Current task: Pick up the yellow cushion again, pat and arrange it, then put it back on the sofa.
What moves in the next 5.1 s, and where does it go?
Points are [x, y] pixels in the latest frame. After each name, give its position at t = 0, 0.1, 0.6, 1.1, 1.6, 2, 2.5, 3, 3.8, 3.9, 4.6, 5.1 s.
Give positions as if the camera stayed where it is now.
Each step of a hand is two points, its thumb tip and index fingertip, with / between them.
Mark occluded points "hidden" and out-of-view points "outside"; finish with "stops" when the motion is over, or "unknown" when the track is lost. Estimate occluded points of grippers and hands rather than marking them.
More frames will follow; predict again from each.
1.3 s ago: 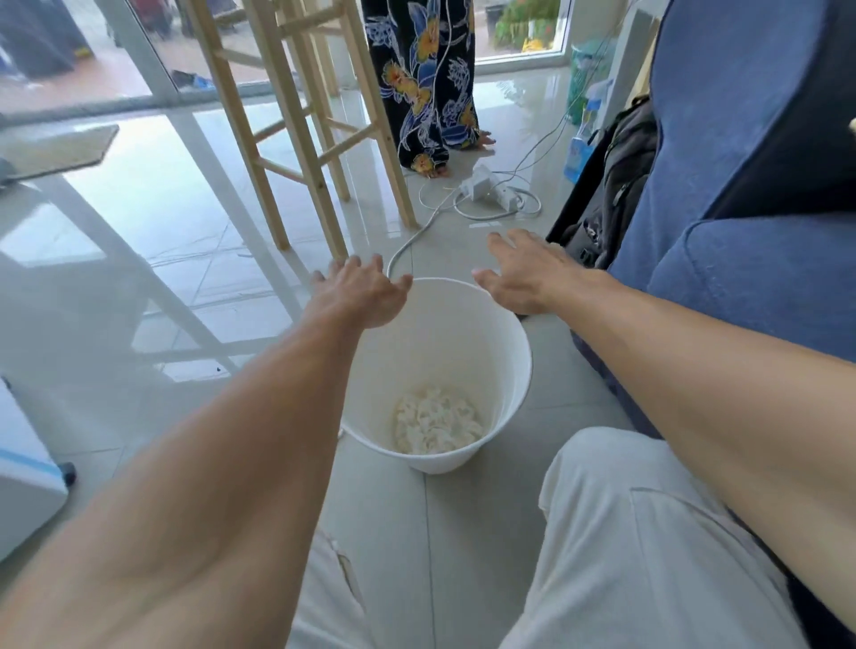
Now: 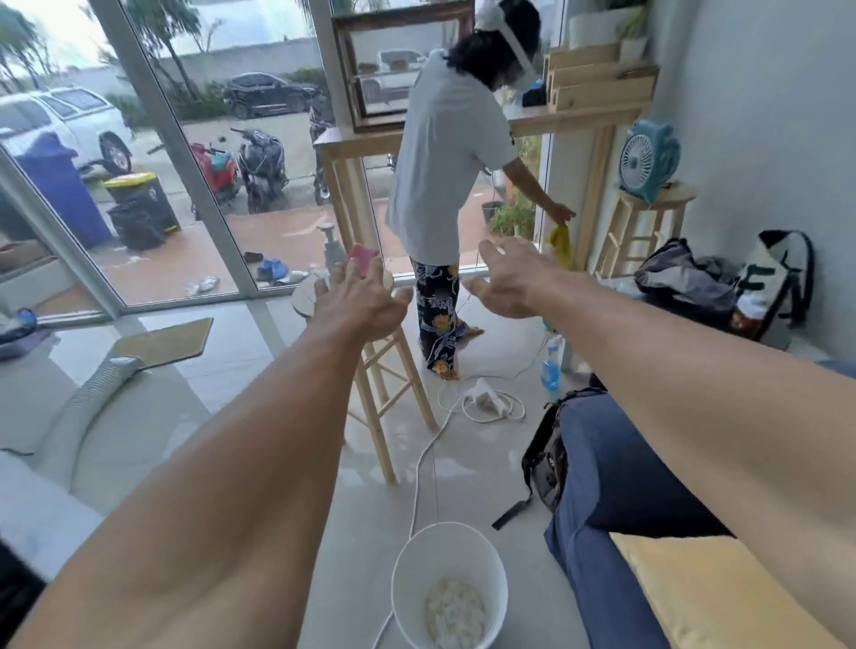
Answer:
yellow cushion: [722, 599] [722, 599] [722, 599] [722, 599] [722, 599] [722, 599] [722, 599] outside outside outside outside outside
left hand: [409, 286]/[375, 254] [412, 255]/[375, 222] [547, 198]/[518, 158] outside outside outside outside/[812, 508] [853, 576]/[786, 558] outside outside outside outside
right hand: [464, 276]/[484, 236] [470, 244]/[490, 204] [630, 199]/[667, 157] outside outside outside outside outside outside outside outside outside

